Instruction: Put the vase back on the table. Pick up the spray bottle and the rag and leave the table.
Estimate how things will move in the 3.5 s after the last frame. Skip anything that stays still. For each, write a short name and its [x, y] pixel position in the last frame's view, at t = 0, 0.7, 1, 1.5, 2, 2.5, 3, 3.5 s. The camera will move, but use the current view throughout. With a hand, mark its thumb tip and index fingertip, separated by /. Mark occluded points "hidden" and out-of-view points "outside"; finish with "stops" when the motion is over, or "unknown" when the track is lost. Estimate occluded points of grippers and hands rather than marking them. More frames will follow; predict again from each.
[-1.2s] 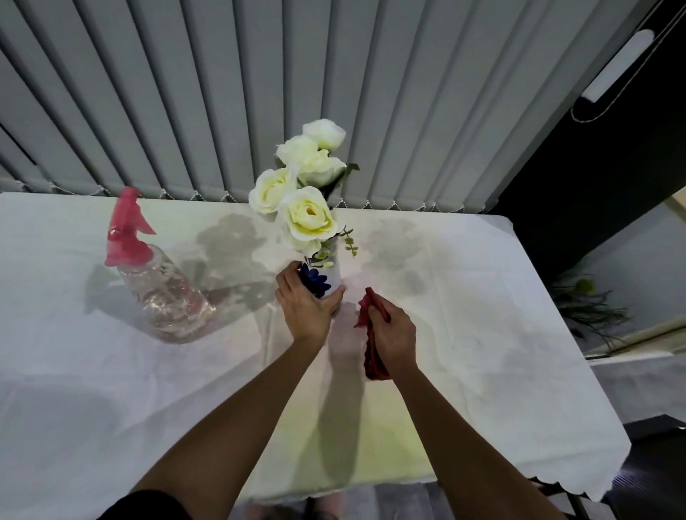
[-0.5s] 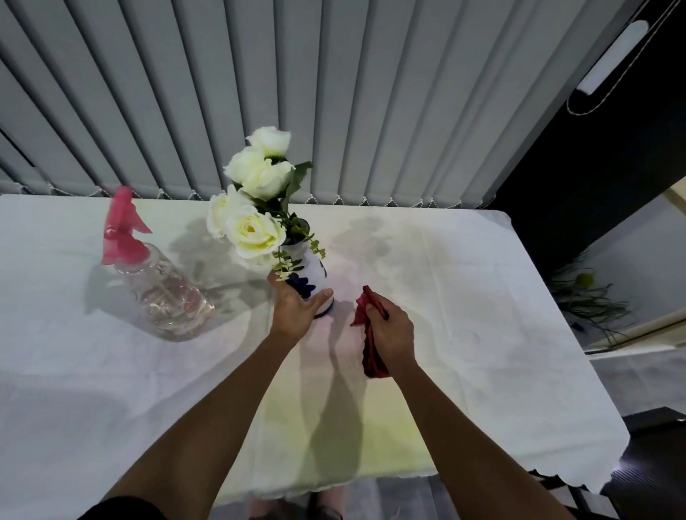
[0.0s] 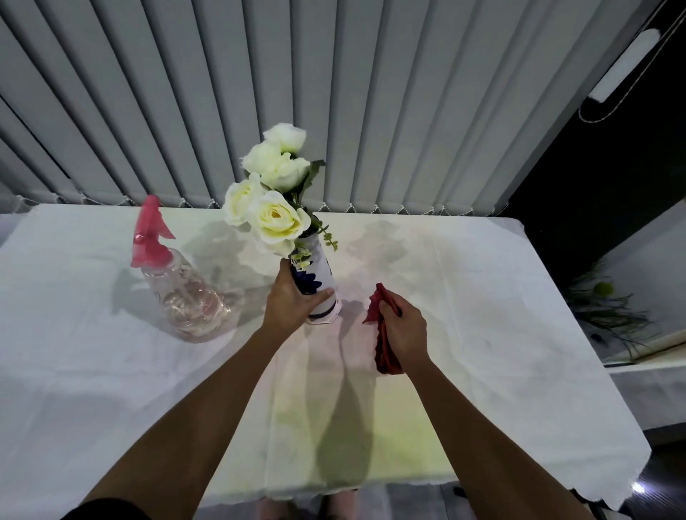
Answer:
blue and white vase with white roses: [310, 268] [323, 276] [322, 280] [320, 283] [320, 283] [320, 283] [320, 283] hidden
clear spray bottle with pink trigger: [176, 281] [176, 281] [176, 281] [176, 281] [176, 286] [251, 354] [601, 464] outside
red rag: [383, 328] [379, 329] [379, 336] [385, 332] [384, 355] [409, 386] outside outside
left hand: [332, 292]/[301, 262] [344, 302]/[311, 272] [339, 312]/[306, 278] [224, 308]/[171, 324] [207, 304]/[171, 288] [270, 387]/[256, 335] [612, 511]/[590, 433] outside
right hand: [387, 303]/[377, 290] [383, 304]/[373, 292] [379, 309]/[368, 299] [385, 319]/[379, 303] [387, 352]/[382, 330] [409, 385]/[414, 356] outside outside

